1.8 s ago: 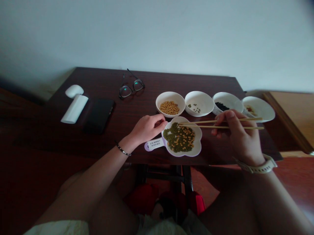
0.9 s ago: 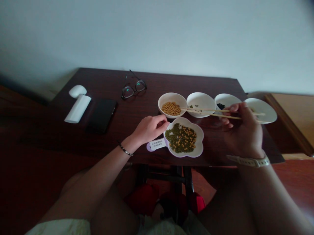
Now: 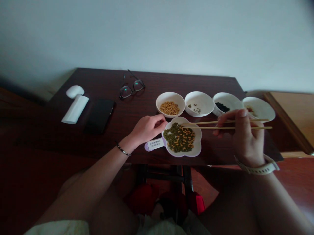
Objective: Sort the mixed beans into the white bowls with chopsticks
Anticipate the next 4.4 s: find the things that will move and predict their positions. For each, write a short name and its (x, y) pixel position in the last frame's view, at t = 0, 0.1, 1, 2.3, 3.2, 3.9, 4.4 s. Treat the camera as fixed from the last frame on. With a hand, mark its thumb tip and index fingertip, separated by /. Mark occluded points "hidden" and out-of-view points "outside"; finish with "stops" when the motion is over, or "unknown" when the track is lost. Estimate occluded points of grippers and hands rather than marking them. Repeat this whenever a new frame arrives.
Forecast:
pair of wooden chopsticks: (226, 125) (225, 124) (218, 111) (224, 122) stops
right hand: (243, 108)/(220, 125) (242, 108)/(220, 124) (246, 97)/(230, 110) (237, 106)/(225, 120) (231, 108)/(220, 122) (233, 106)/(223, 120) (233, 107)/(223, 122)

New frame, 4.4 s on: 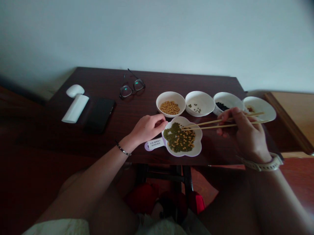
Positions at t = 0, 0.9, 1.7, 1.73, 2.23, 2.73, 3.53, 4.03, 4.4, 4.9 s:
pair of wooden chopsticks: (223, 123) (219, 118) (240, 117) (240, 118) (214, 127) (215, 126) (216, 126) (206, 128) (212, 134) (226, 133)
flower-shaped dish of mixed beans: (182, 137) (182, 137) (182, 137) (182, 137) (182, 137) (179, 138) (171, 140) (170, 140) (169, 140) (166, 141)
left hand: (167, 123)/(164, 127) (165, 121)/(163, 127) (160, 130)/(161, 130) (161, 130)/(161, 130) (165, 133)/(166, 126) (161, 134)/(162, 127) (153, 135)/(155, 127) (153, 135)/(154, 127) (152, 135)/(153, 127) (148, 136)/(150, 127)
right hand: (233, 107)/(223, 122) (232, 101)/(226, 115) (269, 101)/(250, 114) (270, 102)/(251, 115) (215, 124)/(209, 130) (219, 123)/(211, 132) (225, 122)/(213, 127) (204, 130)/(199, 130) (215, 134)/(207, 137) (238, 124)/(232, 130)

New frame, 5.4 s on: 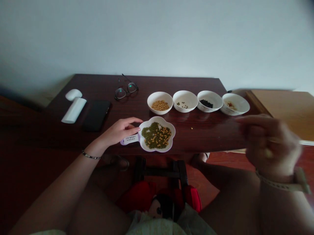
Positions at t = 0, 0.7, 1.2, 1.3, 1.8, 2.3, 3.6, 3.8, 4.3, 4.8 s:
pair of wooden chopsticks: (209, 128) (211, 133) (224, 124) (229, 120) (193, 119) (182, 123) (181, 124) (182, 124) (182, 124) (185, 120)
flower-shaped dish of mixed beans: (157, 134) (157, 135) (164, 134) (165, 134) (168, 133) stops
left hand: (142, 131)/(143, 124) (142, 131)/(144, 124) (149, 130)/(150, 124) (150, 129)/(152, 123) (155, 125)/(156, 124) stops

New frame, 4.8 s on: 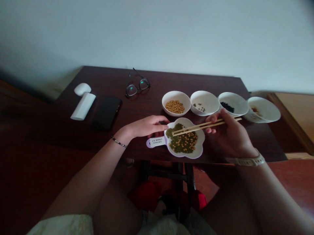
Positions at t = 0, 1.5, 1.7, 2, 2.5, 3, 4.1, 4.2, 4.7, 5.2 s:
pair of wooden chopsticks: (207, 126) (204, 130) (204, 130) (206, 128) (215, 115) (225, 110) (215, 125) (213, 126) (224, 123) (216, 124)
right hand: (223, 108)/(214, 121) (219, 112)/(206, 126) (219, 111)/(207, 125) (222, 110)/(210, 125) (232, 100)/(226, 111) (251, 94)/(235, 107) (228, 104)/(215, 121) (227, 105)/(214, 123) (240, 102)/(224, 120) (231, 103)/(218, 121)

